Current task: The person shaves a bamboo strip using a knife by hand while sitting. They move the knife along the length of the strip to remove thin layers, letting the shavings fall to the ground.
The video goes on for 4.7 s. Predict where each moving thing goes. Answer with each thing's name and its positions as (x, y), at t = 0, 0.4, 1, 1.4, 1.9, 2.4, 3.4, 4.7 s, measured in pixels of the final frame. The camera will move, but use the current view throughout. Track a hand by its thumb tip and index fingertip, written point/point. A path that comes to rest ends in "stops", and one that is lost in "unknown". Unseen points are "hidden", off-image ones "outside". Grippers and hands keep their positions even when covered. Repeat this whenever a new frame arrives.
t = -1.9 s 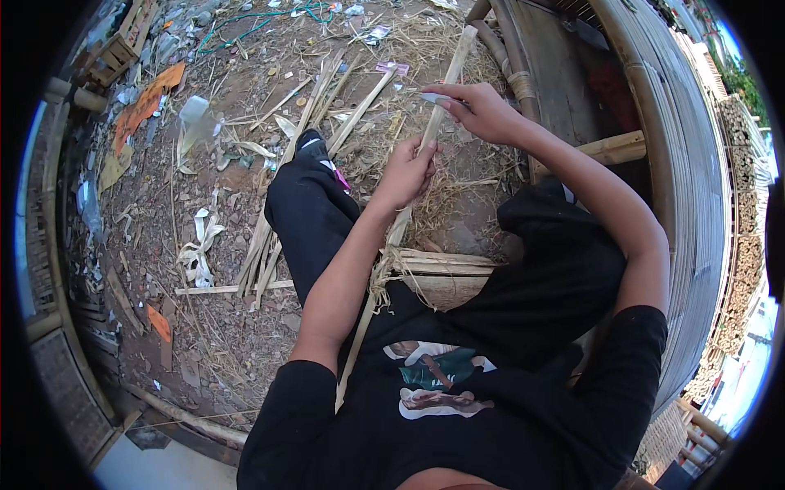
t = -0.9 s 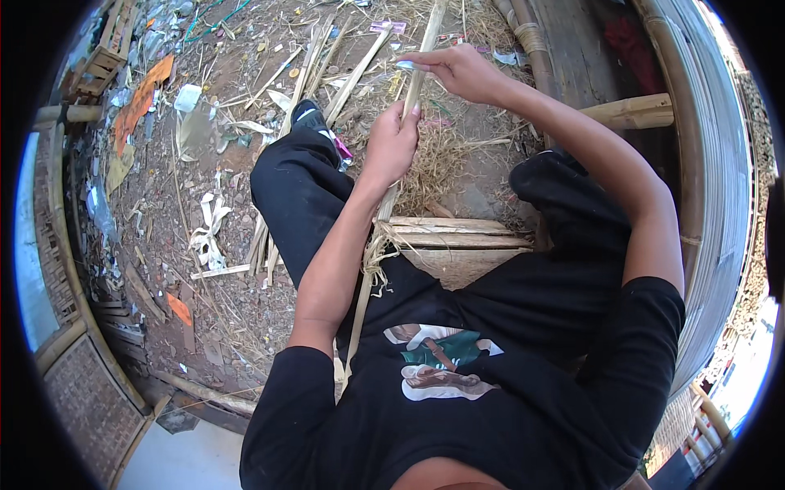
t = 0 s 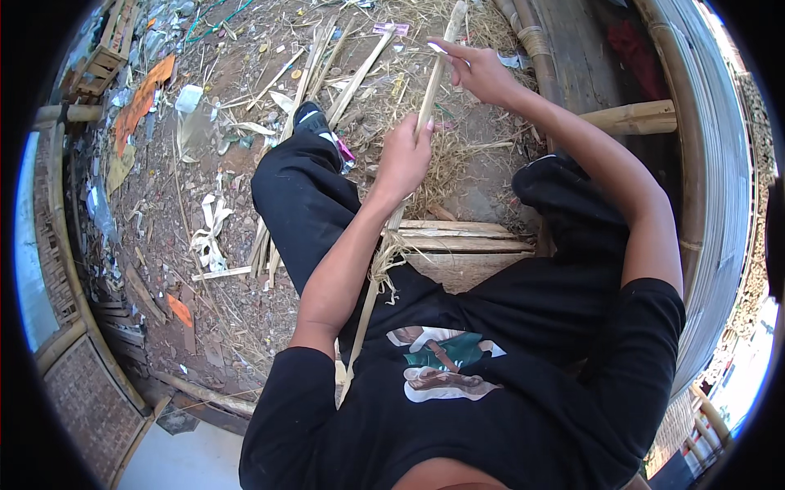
long bamboo strip: (399, 209) (399, 210) (396, 207) (400, 195) (400, 206) (403, 199) (399, 190) (393, 184)
small knife: (446, 54) (444, 55) (421, 101) (425, 92) (442, 76) (430, 102) (423, 110) (425, 90)
left hand: (428, 120)/(423, 130) (430, 120)/(424, 131) (439, 133)/(423, 132) (445, 136)/(423, 131) (447, 154)/(426, 141) (442, 149)/(425, 137) (434, 136)/(420, 127) (424, 133)/(414, 120)
right hand: (449, 57)/(428, 38) (445, 56)/(423, 37) (431, 94)/(404, 77) (430, 83)/(405, 64) (446, 76)/(425, 57) (436, 97)/(413, 80) (438, 118)/(397, 99) (440, 93)/(397, 90)

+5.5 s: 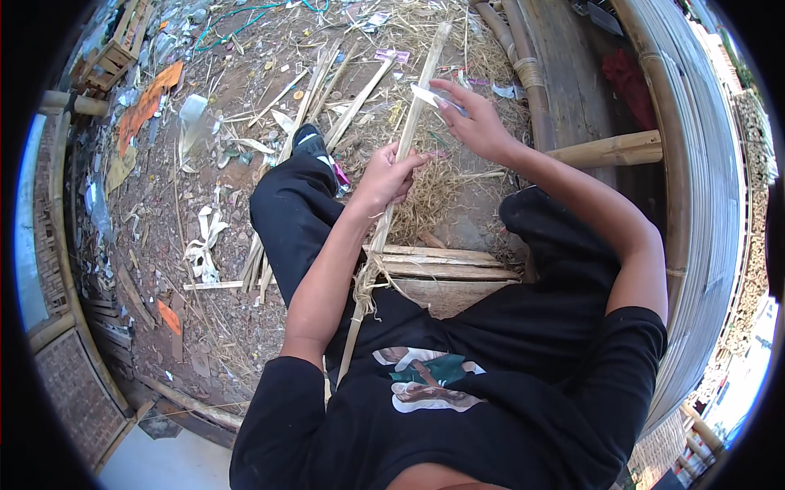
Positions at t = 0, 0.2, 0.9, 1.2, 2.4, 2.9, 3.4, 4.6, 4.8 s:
small knife: (434, 100) (428, 122) (428, 109) (433, 93) (440, 81) (437, 118) (440, 111) (418, 106) (415, 110)
left hand: (424, 157)/(416, 156) (418, 147)/(423, 150) (416, 151)/(418, 140) (416, 152)/(419, 138) (412, 153)/(410, 130) (417, 150)/(416, 131) (417, 143)/(416, 122) (404, 141)/(403, 123) (404, 144)/(399, 125)
right hand: (441, 99)/(432, 91) (427, 114)/(430, 128) (435, 99)/(432, 112) (442, 85)/(438, 98) (442, 81)/(446, 93) (441, 119)/(451, 117) (434, 114)/(442, 112) (413, 102)/(417, 108) (411, 104)/(418, 109)

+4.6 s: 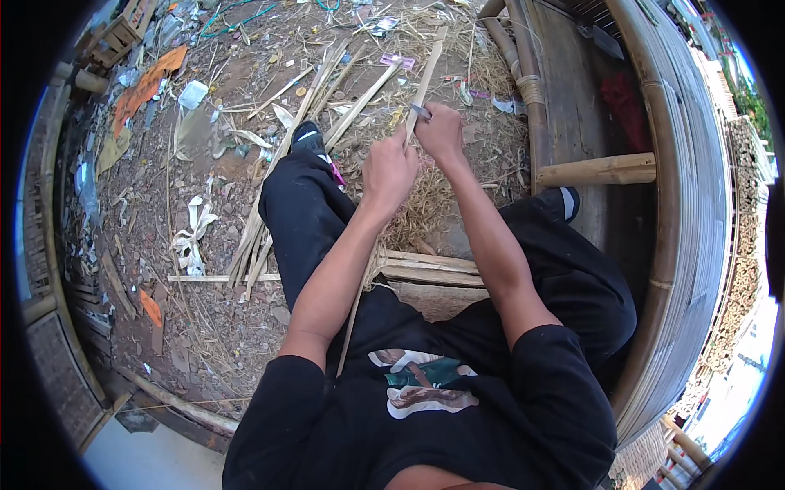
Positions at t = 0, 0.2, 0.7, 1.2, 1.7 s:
right hand: (420, 108)/(424, 114) (417, 110)/(424, 115) (421, 111)/(422, 118) (426, 113)/(428, 122) (403, 115)/(409, 121)

